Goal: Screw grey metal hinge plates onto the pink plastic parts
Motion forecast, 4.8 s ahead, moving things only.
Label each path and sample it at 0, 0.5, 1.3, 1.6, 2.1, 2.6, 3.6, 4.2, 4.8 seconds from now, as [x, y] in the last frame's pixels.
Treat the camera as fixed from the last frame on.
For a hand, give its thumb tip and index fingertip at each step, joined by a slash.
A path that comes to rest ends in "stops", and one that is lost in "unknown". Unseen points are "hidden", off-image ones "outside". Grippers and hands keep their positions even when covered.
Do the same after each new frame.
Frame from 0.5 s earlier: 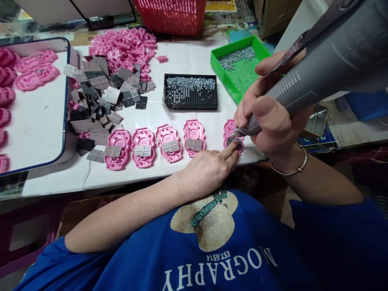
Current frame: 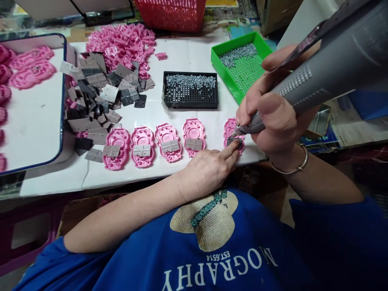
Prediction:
grey electric screwdriver: [321, 74] [333, 85] [322, 100] [323, 101] [319, 101] hidden outside hidden [313, 75]
left hand: [230, 164]/[239, 150] [230, 167]/[240, 153] [228, 171]/[236, 159] [228, 170]/[237, 158] [227, 167]/[235, 159] [227, 167]/[235, 159] [237, 166]/[238, 159] stops
right hand: [254, 102]/[268, 67] [279, 99]/[296, 61] [264, 122]/[278, 82] [266, 121]/[281, 80] [256, 125]/[276, 90] [349, 23]/outside [317, 1]/outside [259, 93]/[270, 58] [242, 107]/[256, 75]

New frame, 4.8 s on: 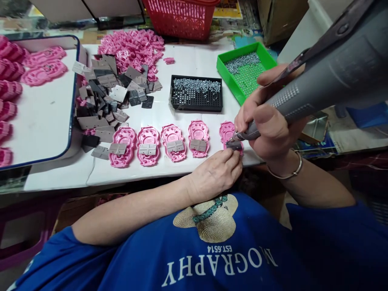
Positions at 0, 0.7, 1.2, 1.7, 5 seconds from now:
grey electric screwdriver: [315, 84] [359, 57] [323, 76] [384, 13] [307, 81]
pink plastic part with brownish-grey hinge plate: [199, 139] [199, 139] [198, 139] [199, 137] [212, 138]
left hand: [236, 170]/[241, 159] [213, 160]/[220, 152] [195, 149]/[199, 144] [197, 150]/[203, 145] [211, 154]/[210, 153]
right hand: [251, 110]/[264, 82] [326, 50]/[331, 16] [308, 61]/[315, 37] [351, 14]/outside [313, 54]/[294, 62]

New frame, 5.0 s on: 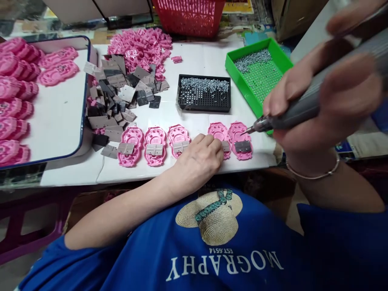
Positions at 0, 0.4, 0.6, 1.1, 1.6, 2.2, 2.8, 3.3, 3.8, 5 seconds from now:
grey electric screwdriver: [336, 85] [322, 79] [319, 80] [311, 80] hidden outside outside [347, 88] [318, 92] [321, 83]
left hand: [218, 156]/[217, 155] [219, 155]/[217, 154] [220, 154]/[217, 154] [220, 154]/[216, 157] [218, 155]/[217, 153] [217, 151]/[221, 151] [216, 150]/[223, 149] [220, 149]/[222, 150] stops

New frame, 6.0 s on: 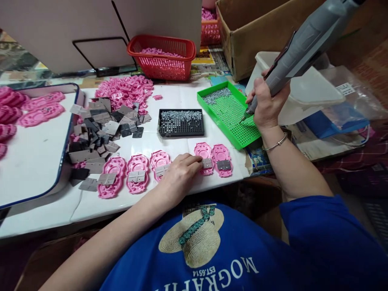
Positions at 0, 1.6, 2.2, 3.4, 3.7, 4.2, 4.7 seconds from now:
grey electric screwdriver: [298, 50] hidden [300, 53] [260, 106] [231, 121] [227, 121] [225, 123]
left hand: [198, 167]/[203, 169] [208, 188]/[210, 179] [209, 178]/[212, 173] [215, 183]/[217, 175] [214, 183]/[217, 175] [214, 184]/[219, 175] [216, 182]/[221, 169]

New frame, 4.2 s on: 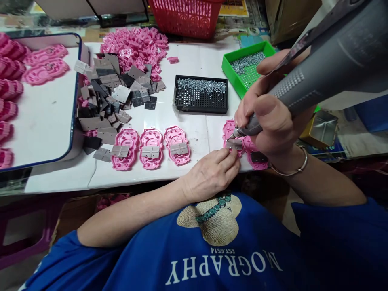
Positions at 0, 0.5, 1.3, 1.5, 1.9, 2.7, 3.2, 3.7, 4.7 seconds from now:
grey electric screwdriver: [312, 77] [309, 79] [299, 87] [310, 73] [331, 78] hidden hidden outside outside
pink plastic part with light grey hinge plate: [178, 145] [178, 145] [178, 145] [178, 145] [176, 146] [196, 145] [197, 144] [199, 144] [209, 140]
left hand: [235, 170]/[239, 160] [236, 168]/[243, 154] [239, 171]/[243, 153] [242, 170]/[243, 152] [183, 154]/[187, 146] [193, 159]/[200, 152] [197, 157]/[201, 151] [196, 157]/[206, 149] [204, 155]/[214, 148]
right hand: [254, 103]/[267, 67] [253, 105]/[267, 70] [243, 114]/[253, 92] [240, 113]/[249, 89] [336, 49]/[331, 18] unknown

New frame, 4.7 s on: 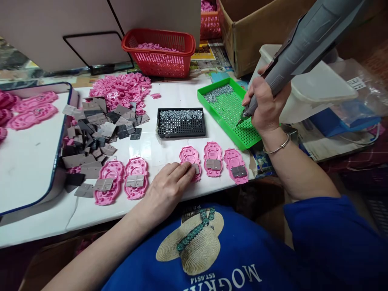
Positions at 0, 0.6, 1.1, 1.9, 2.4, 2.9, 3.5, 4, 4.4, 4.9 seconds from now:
grey electric screwdriver: [300, 47] [284, 70] [284, 66] [213, 136] [210, 134] [232, 117] [219, 130] [219, 132] [221, 132] [215, 135]
pink plastic part with light grey hinge plate: [190, 163] [184, 167] [185, 167] [176, 171] stops
right hand: [253, 80]/[259, 74] [255, 84]/[262, 73] [253, 83]/[261, 73] [187, 145]/[195, 116] [186, 146]/[189, 124] [201, 130]/[203, 106] [193, 146]/[195, 122] [188, 150]/[199, 135] [193, 150]/[193, 125] [179, 159]/[190, 137]

